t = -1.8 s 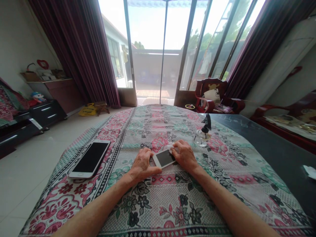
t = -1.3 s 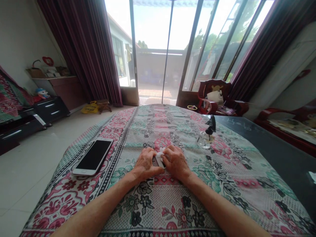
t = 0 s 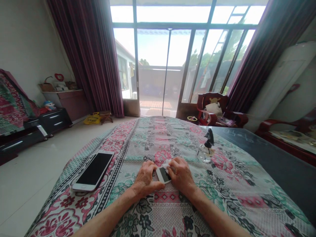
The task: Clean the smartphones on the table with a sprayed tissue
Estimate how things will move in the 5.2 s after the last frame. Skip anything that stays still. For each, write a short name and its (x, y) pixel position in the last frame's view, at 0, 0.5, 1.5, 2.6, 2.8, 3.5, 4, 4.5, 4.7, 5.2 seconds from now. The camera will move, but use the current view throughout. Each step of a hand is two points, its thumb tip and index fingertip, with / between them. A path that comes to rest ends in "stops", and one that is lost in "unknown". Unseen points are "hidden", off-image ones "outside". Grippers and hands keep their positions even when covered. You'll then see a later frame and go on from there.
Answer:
small white tissue wad: (166, 167) (172, 162) (176, 167) (178, 168) (176, 174) (165, 175) (163, 167) (160, 168) (160, 166) (158, 172)
right hand: (169, 166)/(169, 169) (175, 162)/(175, 163) (179, 167)/(178, 170) (181, 168)/(179, 170) (180, 176)/(178, 177) (169, 177)/(168, 178) (165, 170)/(165, 172) (162, 170)/(162, 170) (163, 168)/(162, 168) (161, 175)/(161, 175)

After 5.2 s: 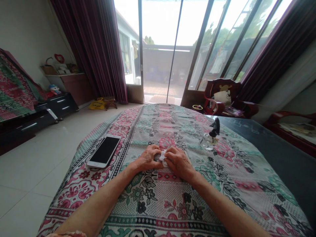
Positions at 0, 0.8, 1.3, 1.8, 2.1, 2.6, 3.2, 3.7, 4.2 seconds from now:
small white tissue wad: (162, 156) (162, 151) (162, 154) (184, 151) (175, 151) (183, 150) (185, 150) (186, 157) (184, 159)
right hand: (165, 159)/(165, 159) (165, 154)/(165, 155) (165, 156)/(166, 157) (186, 151)/(185, 151) (178, 151)/(177, 152) (185, 151)/(183, 150) (187, 153)/(182, 151) (190, 160)/(186, 162) (186, 161)/(182, 162)

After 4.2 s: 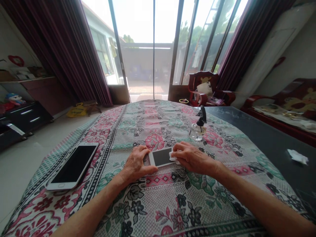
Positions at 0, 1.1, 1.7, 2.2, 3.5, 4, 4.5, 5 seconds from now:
small white tissue wad: (173, 156) (156, 160) (172, 157) (163, 160) (162, 154) (171, 151) (161, 154) (171, 155)
right hand: (176, 157)/(171, 159) (161, 165)/(158, 168) (176, 159)/(172, 163) (170, 163)/(163, 166) (166, 156)/(160, 157) (175, 152)/(170, 153) (164, 155)/(158, 154) (175, 155)/(171, 157)

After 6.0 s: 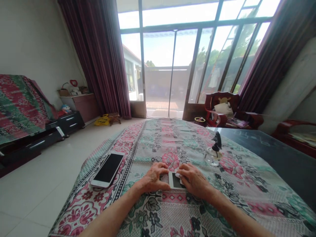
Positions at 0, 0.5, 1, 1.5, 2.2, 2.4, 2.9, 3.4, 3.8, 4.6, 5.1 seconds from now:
small white tissue wad: (178, 175) (170, 173) (169, 172) (169, 174) (170, 178) (169, 174) (171, 178) (171, 185) (175, 194) (192, 184) (189, 184)
left hand: (169, 192)/(171, 175) (168, 191)/(169, 173) (167, 188)/(169, 173) (167, 188)/(170, 173) (159, 180)/(169, 173) (158, 179)/(169, 172) (159, 179)/(170, 174) (159, 180)/(171, 174) (159, 180)/(171, 174) (171, 187)/(171, 173) (170, 192)/(171, 173)
right hand: (181, 175)/(177, 178) (173, 175)/(169, 176) (171, 174)/(168, 174) (172, 176)/(167, 173) (172, 180)/(168, 181) (171, 177)/(167, 176) (174, 185)/(170, 185) (174, 189)/(170, 189) (178, 196)/(173, 196) (195, 188)/(189, 188) (192, 187)/(187, 187)

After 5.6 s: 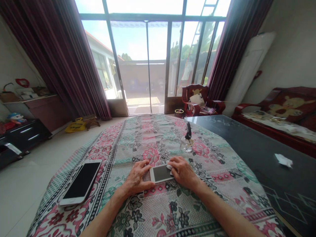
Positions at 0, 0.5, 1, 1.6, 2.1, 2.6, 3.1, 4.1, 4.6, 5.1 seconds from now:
small white tissue wad: (169, 168) (173, 172) (167, 169) (163, 169) (159, 171) (158, 177) (156, 179) (153, 172) (154, 181) (153, 185)
left hand: (152, 184)/(153, 168) (151, 184)/(153, 167) (151, 184)/(153, 167) (151, 184)/(153, 167) (152, 185)/(153, 167) (152, 185)/(153, 168) (153, 185)/(153, 168) (150, 185)/(152, 168) (149, 184)/(152, 169) (144, 177)/(151, 169)
right hand: (172, 166)/(168, 168) (177, 177)/(171, 176) (170, 170)/(165, 170) (165, 170)/(161, 171) (161, 171)/(157, 173) (161, 179)/(157, 181) (159, 181)/(154, 182) (155, 176)/(152, 176) (157, 181)/(153, 183) (156, 185)/(151, 187)

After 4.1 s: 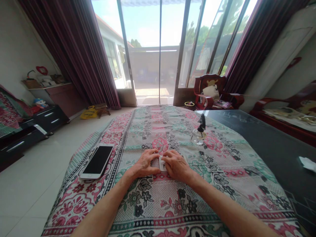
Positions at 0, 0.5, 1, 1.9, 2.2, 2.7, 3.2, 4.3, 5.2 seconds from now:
small white tissue wad: (162, 161) (164, 169) (162, 172) (162, 162) (161, 161) (161, 160) (164, 173) (183, 160) (169, 150)
left hand: (159, 172)/(161, 157) (158, 171)/(161, 158) (154, 165)/(161, 158) (153, 165)/(161, 158) (153, 165)/(161, 159) (153, 165)/(161, 158) (153, 165)/(161, 159) (161, 173)/(162, 156) (164, 175)/(161, 166)
right hand: (165, 164)/(162, 164) (167, 170)/(162, 170) (165, 173)/(161, 174) (165, 166)/(161, 166) (165, 166)/(161, 166) (164, 163)/(160, 163) (168, 174)/(163, 174) (186, 162)/(181, 162) (171, 151)/(167, 148)

